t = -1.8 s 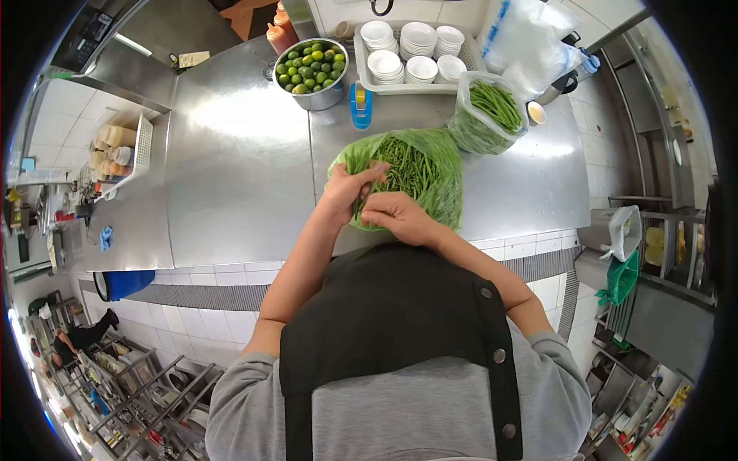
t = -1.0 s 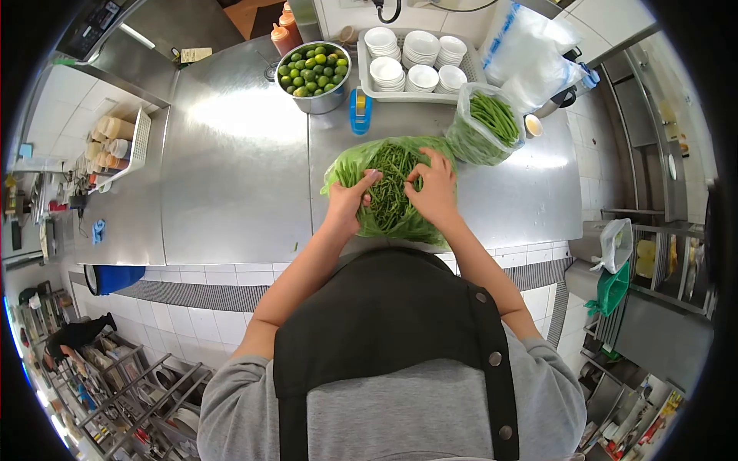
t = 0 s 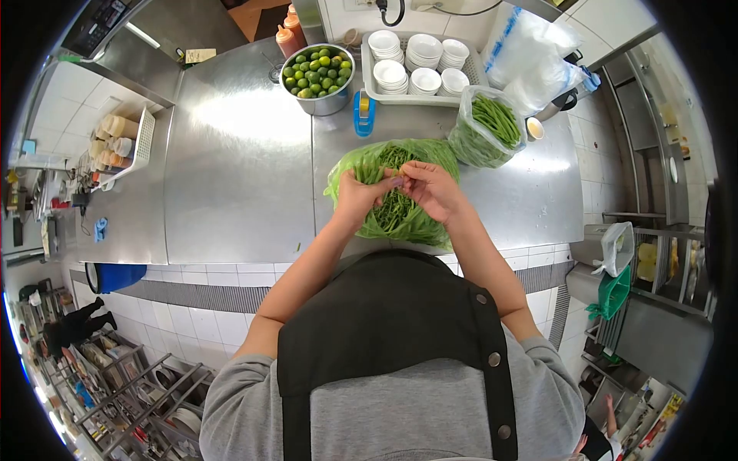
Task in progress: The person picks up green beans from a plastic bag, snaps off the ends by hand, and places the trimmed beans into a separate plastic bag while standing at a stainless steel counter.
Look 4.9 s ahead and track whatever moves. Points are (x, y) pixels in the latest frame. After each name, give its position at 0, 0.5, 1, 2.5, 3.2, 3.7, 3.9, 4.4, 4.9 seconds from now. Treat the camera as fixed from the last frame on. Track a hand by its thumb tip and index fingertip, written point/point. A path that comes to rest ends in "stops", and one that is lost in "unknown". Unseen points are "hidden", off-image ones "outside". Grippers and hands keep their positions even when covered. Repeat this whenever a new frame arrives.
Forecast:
bunch of green beans: (368, 174) (335, 164) (345, 177) (383, 230) (378, 215) (362, 175) (375, 175) (377, 184) (349, 172)
left hand: (396, 179)/(388, 173) (348, 145)/(346, 145) (376, 170)/(372, 168) (396, 221)/(401, 220) (398, 205)/(402, 209) (391, 173)/(389, 170) (407, 181)/(403, 174) (403, 197)/(397, 189) (374, 162)/(369, 160)
right hand: (407, 172)/(403, 168) (389, 191)/(389, 186) (403, 174)/(410, 179) (428, 174)/(423, 160) (407, 178)/(405, 160) (409, 183)/(400, 165) (414, 172)/(413, 160) (420, 163)/(420, 161) (403, 188)/(402, 186)

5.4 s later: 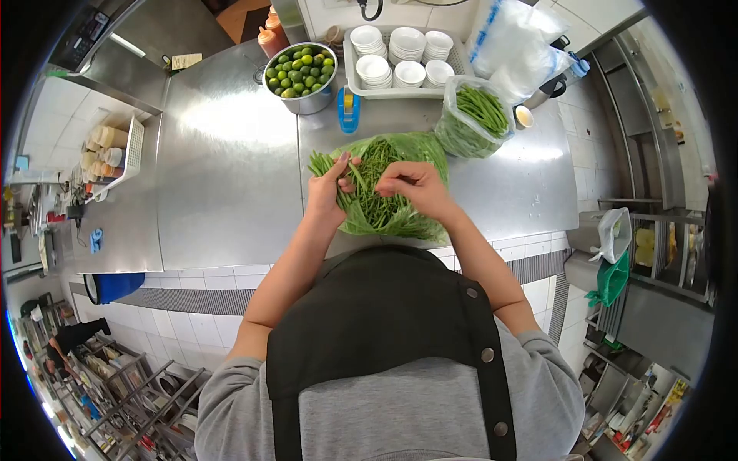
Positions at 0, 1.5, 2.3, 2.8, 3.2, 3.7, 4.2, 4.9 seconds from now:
bunch of green beans: (329, 173) (346, 167) (322, 170) (349, 174) (366, 170) (325, 165) (322, 169) (345, 169)
left hand: (344, 155)/(344, 157) (374, 167)/(370, 164) (339, 153)/(336, 155) (380, 171)/(373, 172) (390, 175)/(383, 171) (342, 145)/(341, 148) (337, 150)/(334, 154) (377, 173)/(372, 166)
right hand: (382, 184)/(382, 189) (386, 169)/(393, 172) (395, 164)/(406, 173) (397, 169)/(400, 165) (395, 158)/(395, 159) (384, 176)/(386, 186) (381, 176)/(380, 169) (388, 156)/(391, 153)

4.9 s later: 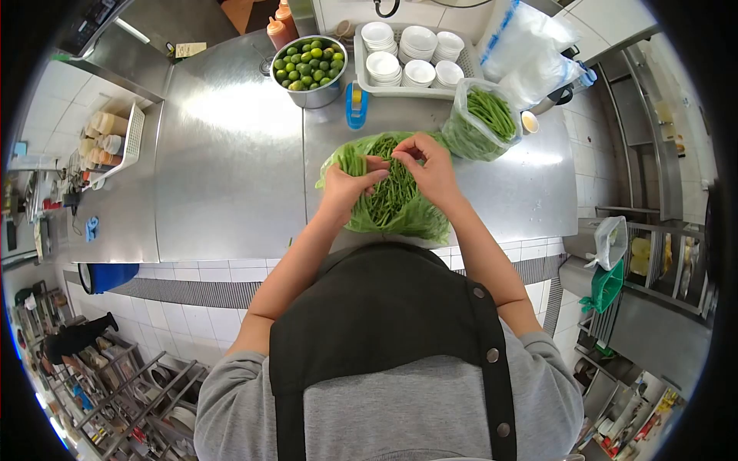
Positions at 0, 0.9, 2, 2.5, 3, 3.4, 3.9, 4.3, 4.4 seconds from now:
bunch of green beans: (353, 166) (335, 160) (362, 170) (366, 163) (338, 156) (343, 163) (309, 171) (328, 169) (340, 167)
left hand: (385, 172)/(380, 164) (354, 146)/(353, 146) (388, 174)/(386, 164) (392, 166)/(388, 161) (361, 144)/(357, 138) (363, 148)/(362, 143) (318, 147)/(320, 146) (356, 167)/(351, 164) (370, 172)/(365, 167)
right hand: (397, 155)/(400, 152) (380, 189)/(379, 186) (404, 167)/(408, 168) (407, 151)/(412, 152) (377, 180)/(378, 184) (385, 210)/(386, 212) (372, 189)/(379, 182) (361, 167)/(367, 169) (372, 158)/(373, 159)

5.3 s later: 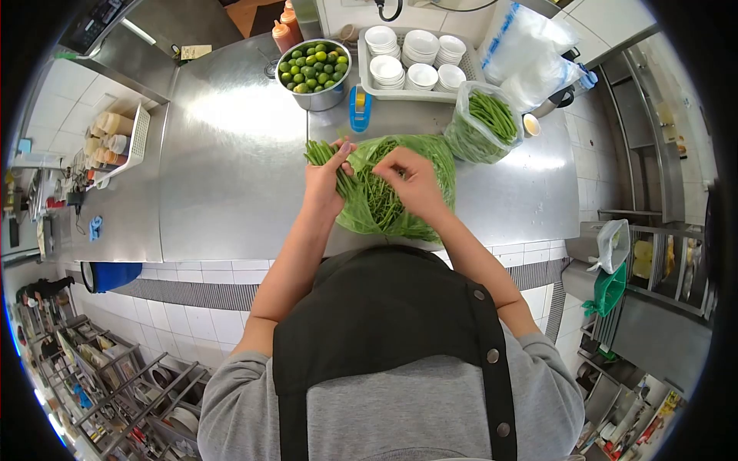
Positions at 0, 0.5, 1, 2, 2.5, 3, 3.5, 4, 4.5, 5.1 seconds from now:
bunch of green beans: (326, 161) (334, 173) (359, 165) (336, 161) (350, 171) (360, 166) (349, 160) (333, 157) (330, 167) (369, 176)
left hand: (345, 145)/(343, 139) (344, 151)/(344, 156) (385, 174)/(379, 166) (355, 150)/(353, 146) (357, 151)/(361, 153) (390, 167)/(387, 163) (377, 161)/(369, 157) (356, 144)/(350, 143) (344, 148)/(342, 149) (391, 189)/(385, 182)
right hand: (378, 170)/(381, 170) (386, 192)/(383, 186) (392, 155)/(392, 155) (402, 171)/(409, 176) (416, 171)/(418, 169) (407, 154)/(407, 152) (403, 161)/(401, 165) (378, 181)/(382, 181) (395, 200)/(387, 193) (400, 178)/(403, 177)

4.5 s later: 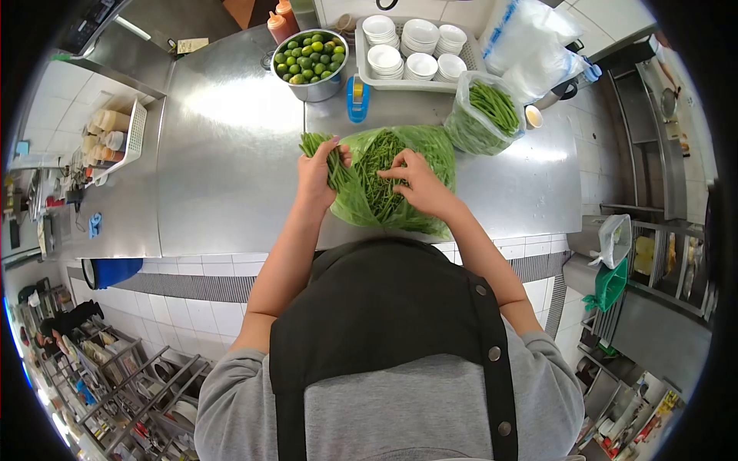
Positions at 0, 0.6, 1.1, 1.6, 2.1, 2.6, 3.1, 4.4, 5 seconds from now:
bunch of green beans: (326, 159) (366, 168) (351, 159) (339, 161) (345, 159) (381, 166) (352, 148) (352, 159) (363, 162)
left hand: (340, 139)/(339, 141) (389, 181)/(383, 174) (371, 155)/(368, 149) (353, 145)/(353, 142) (371, 155)/(367, 156) (403, 172)/(399, 164) (384, 148)/(381, 147) (374, 152)/(372, 147) (390, 164)/(386, 161)
right hand: (393, 193)/(385, 185) (399, 170)/(401, 169) (408, 162)/(411, 176) (415, 144)/(412, 151) (413, 184)/(422, 182) (416, 165)/(419, 165) (415, 159)/(421, 181) (411, 185)/(413, 168) (396, 187)/(402, 168)

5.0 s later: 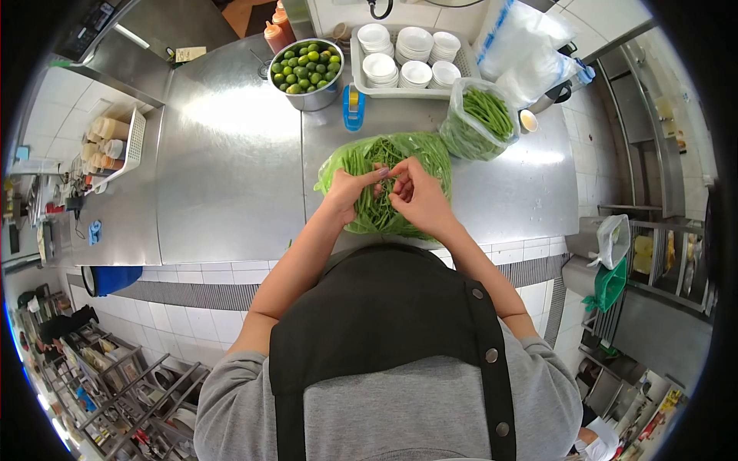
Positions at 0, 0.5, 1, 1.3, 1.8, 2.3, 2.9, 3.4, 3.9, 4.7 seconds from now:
bunch of green beans: (360, 171) (360, 175) (334, 159) (331, 159) (337, 176) (342, 181) (351, 168) (349, 169) (327, 158) (348, 174)
left hand: (386, 172)/(382, 169) (386, 191)/(380, 181) (349, 145)/(350, 139) (348, 144)/(347, 139) (352, 166)/(352, 159) (356, 166)/(355, 170) (380, 173)/(375, 165) (378, 171)/(373, 164) (355, 147)/(348, 143) (356, 159)/(360, 154)
right hand: (392, 195)/(398, 176) (392, 167)/(395, 166) (387, 173)/(389, 188) (374, 181)/(376, 186) (390, 186)/(399, 190) (400, 162)/(396, 155) (391, 157)/(390, 157) (396, 161)/(399, 159) (382, 174)/(385, 177) (414, 185)/(412, 180)

